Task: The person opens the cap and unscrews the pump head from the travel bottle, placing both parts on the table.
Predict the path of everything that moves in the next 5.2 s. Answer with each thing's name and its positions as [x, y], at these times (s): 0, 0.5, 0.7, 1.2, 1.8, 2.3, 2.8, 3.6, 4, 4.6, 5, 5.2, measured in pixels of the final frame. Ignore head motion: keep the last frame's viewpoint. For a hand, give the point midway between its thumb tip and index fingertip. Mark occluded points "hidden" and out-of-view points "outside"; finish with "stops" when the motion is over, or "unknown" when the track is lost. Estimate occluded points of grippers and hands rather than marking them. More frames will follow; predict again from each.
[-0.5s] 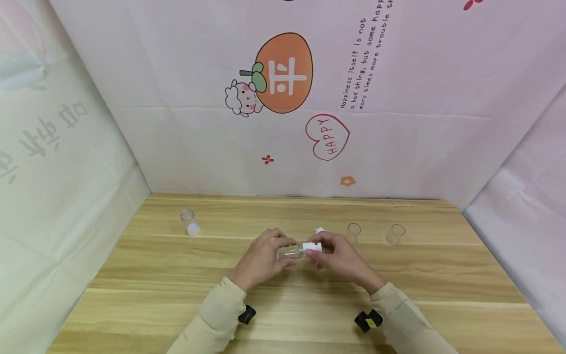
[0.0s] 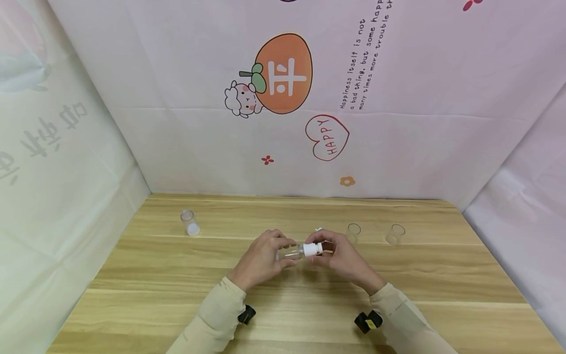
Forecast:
clear plastic travel bottle: [288, 253] [284, 253] [280, 253] [272, 251] [264, 247] [258, 243] [258, 244] [258, 244] [255, 242] [248, 235] [239, 230] [236, 228]
white pump head: [312, 250] [317, 251] [316, 250] [305, 243] [292, 235] [285, 233] stops
left hand: [301, 254] [297, 254] [293, 253] [283, 252] [277, 246] [270, 241] [269, 243] [268, 243] [265, 241] [257, 232] [246, 223] [242, 221]
right hand: [313, 253] [317, 254] [315, 252] [305, 244] [292, 237] [286, 234] [285, 234] [285, 233] [288, 234] [300, 242] [309, 248] [312, 250]

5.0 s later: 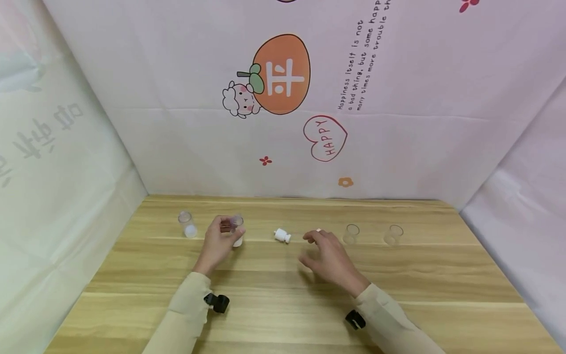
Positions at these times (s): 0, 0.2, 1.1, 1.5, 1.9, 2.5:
clear plastic travel bottle: [237, 231] [234, 229] [226, 225] stops
left hand: [244, 224] [240, 222] [229, 219] stops
right hand: [307, 249] [310, 251] [317, 255] stops

